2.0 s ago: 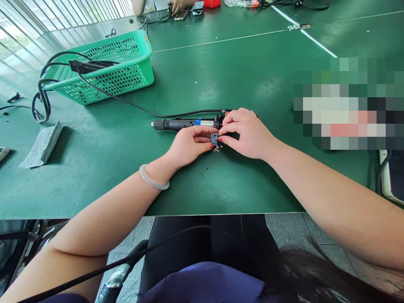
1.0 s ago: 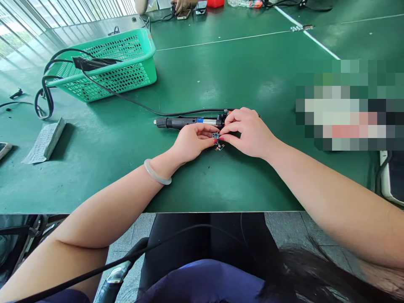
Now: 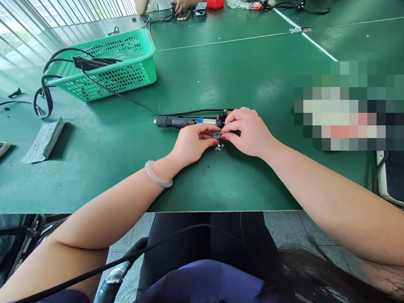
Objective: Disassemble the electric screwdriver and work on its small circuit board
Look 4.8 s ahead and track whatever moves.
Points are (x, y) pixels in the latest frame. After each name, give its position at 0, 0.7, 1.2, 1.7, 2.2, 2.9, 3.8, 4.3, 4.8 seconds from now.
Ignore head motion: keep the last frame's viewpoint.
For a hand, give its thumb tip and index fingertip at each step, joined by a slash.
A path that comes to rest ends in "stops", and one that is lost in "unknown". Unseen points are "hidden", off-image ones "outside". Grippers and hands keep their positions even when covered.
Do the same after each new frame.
right hand: (220, 135)/(219, 138) (221, 136)/(220, 139) (219, 137)/(220, 140) (222, 136)/(221, 138) (222, 137)/(221, 139) (221, 138)/(220, 140) (219, 136)/(219, 140) (220, 134)/(219, 138) (223, 146)/(216, 148)

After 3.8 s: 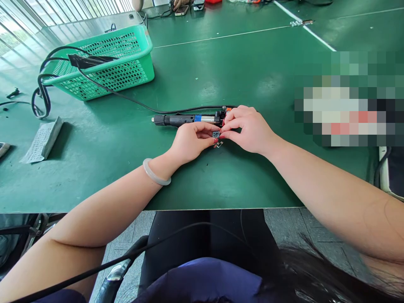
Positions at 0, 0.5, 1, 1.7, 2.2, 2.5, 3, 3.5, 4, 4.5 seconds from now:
small metal contact clip: (218, 145) (218, 145) (217, 146) (222, 148) (226, 150) stops
left hand: (219, 141)/(220, 133) (217, 139)/(218, 130) (216, 140)/(217, 128) (215, 140)/(218, 129) (217, 143)/(222, 136) (218, 143)/(222, 137) (216, 135)/(218, 128) (214, 134)/(218, 126) (216, 133)/(219, 127) (220, 137)/(222, 131)
right hand: (218, 133)/(218, 137) (218, 132)/(217, 135) (222, 143)/(215, 146) (222, 150)/(223, 153) (221, 132)/(218, 137) (221, 131)/(216, 139) (223, 141)/(219, 144) (217, 144)/(216, 147) (219, 147)/(218, 150) (223, 134)/(221, 137)

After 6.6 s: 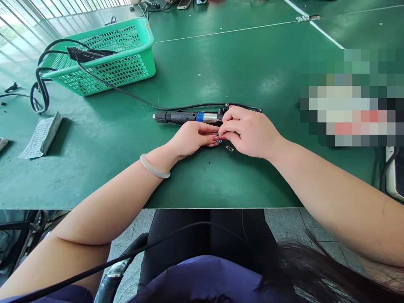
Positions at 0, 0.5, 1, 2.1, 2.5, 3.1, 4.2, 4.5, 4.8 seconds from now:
small circuit board module: (220, 139) (221, 136) (230, 131) (230, 138) (234, 136) stops
left hand: (224, 140)/(226, 134) (222, 138)/(224, 130) (228, 133)/(229, 130) (228, 142)/(226, 134) (226, 148)/(227, 143) (227, 147)/(224, 148) (210, 132)/(211, 133) (220, 135)/(223, 137) (229, 141)/(230, 143)
right hand: (224, 132)/(220, 138) (218, 145)/(227, 144) (233, 135)/(238, 140) (235, 141)/(230, 140) (239, 139)/(235, 135) (241, 140)/(237, 137) (236, 142)/(238, 144) (238, 141)/(235, 139) (239, 138)/(235, 139)

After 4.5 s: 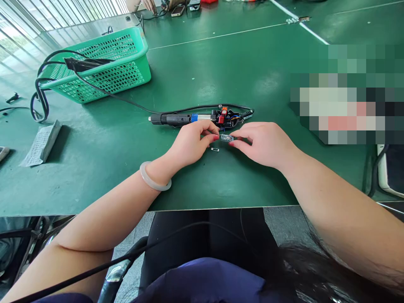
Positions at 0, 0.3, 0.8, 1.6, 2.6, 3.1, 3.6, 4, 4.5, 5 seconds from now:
small metal contact clip: (215, 150) (215, 150) (215, 150) (215, 150) (215, 150) (215, 150) (215, 150) (215, 150) (216, 150) (220, 143)
left hand: (213, 137)/(216, 139) (222, 142)/(223, 144) (221, 141)/(225, 142) (226, 137)/(226, 139) (225, 135)/(226, 125) (225, 135)/(226, 128) (224, 138)/(225, 129) (219, 143)/(220, 127) (213, 148)/(212, 148) (216, 139)/(215, 140)
right hand: (231, 142)/(229, 140) (232, 139)/(229, 141) (232, 140)/(229, 138) (231, 135)/(222, 139) (239, 129)/(232, 133) (234, 134)/(230, 137) (229, 139)/(227, 134) (229, 143)/(228, 138) (228, 146)/(227, 142) (226, 147)/(226, 143)

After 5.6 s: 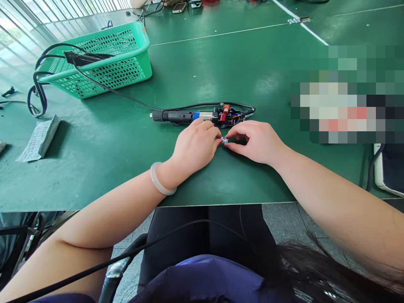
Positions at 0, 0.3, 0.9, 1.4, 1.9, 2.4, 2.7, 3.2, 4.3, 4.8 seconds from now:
black electric screwdriver: (202, 115) (202, 115) (202, 115) (202, 115) (202, 115) (202, 115) (202, 115) (202, 115) (201, 117) (196, 125)
small circuit board module: (225, 141) (225, 141) (222, 135) (223, 134) (222, 134) (223, 134) (222, 133) (223, 134) (216, 136) (196, 143)
left hand: (220, 139)/(217, 139) (220, 140)/(218, 138) (218, 139)/(215, 133) (219, 138)/(215, 132) (219, 138)/(214, 132) (219, 136)/(215, 131) (218, 135)/(215, 130) (222, 139)/(217, 133) (218, 134)/(215, 135) (202, 150)/(196, 144)
right hand: (226, 145)/(227, 141) (227, 145)/(227, 141) (227, 139)/(225, 136) (227, 138)/(225, 133) (227, 138)/(225, 133) (228, 138)/(225, 132) (228, 138)/(225, 132) (228, 138)/(226, 133) (249, 118)/(245, 110) (238, 127)/(234, 126)

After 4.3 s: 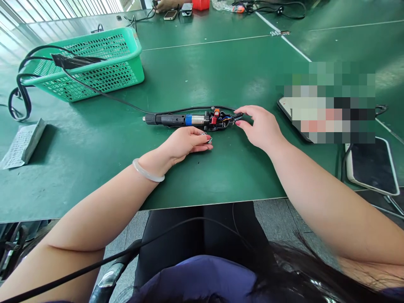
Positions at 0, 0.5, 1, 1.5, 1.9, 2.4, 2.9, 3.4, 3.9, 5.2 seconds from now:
black electric screwdriver: (193, 120) (189, 129) (149, 145) (126, 150) (120, 156) stops
small circuit board module: (208, 139) (189, 146) (142, 167) (126, 171) (111, 184) (110, 187) (108, 187) (104, 189) stops
left hand: (210, 137)/(206, 138) (195, 152)/(189, 147) (145, 169)/(141, 171) (125, 178)/(124, 173) (107, 185)/(111, 183) (104, 189)/(114, 182) (107, 191)/(109, 183) (106, 190)/(104, 185) (104, 188)/(99, 182) (109, 192)/(106, 186)
right hand: (239, 122)/(234, 114) (228, 130)/(224, 129) (178, 158)/(181, 157) (148, 178)/(151, 176) (120, 198)/(132, 193) (117, 204)/(130, 191) (117, 203)/(130, 191) (119, 204)/(132, 191) (119, 203)/(132, 191) (122, 198)/(133, 190)

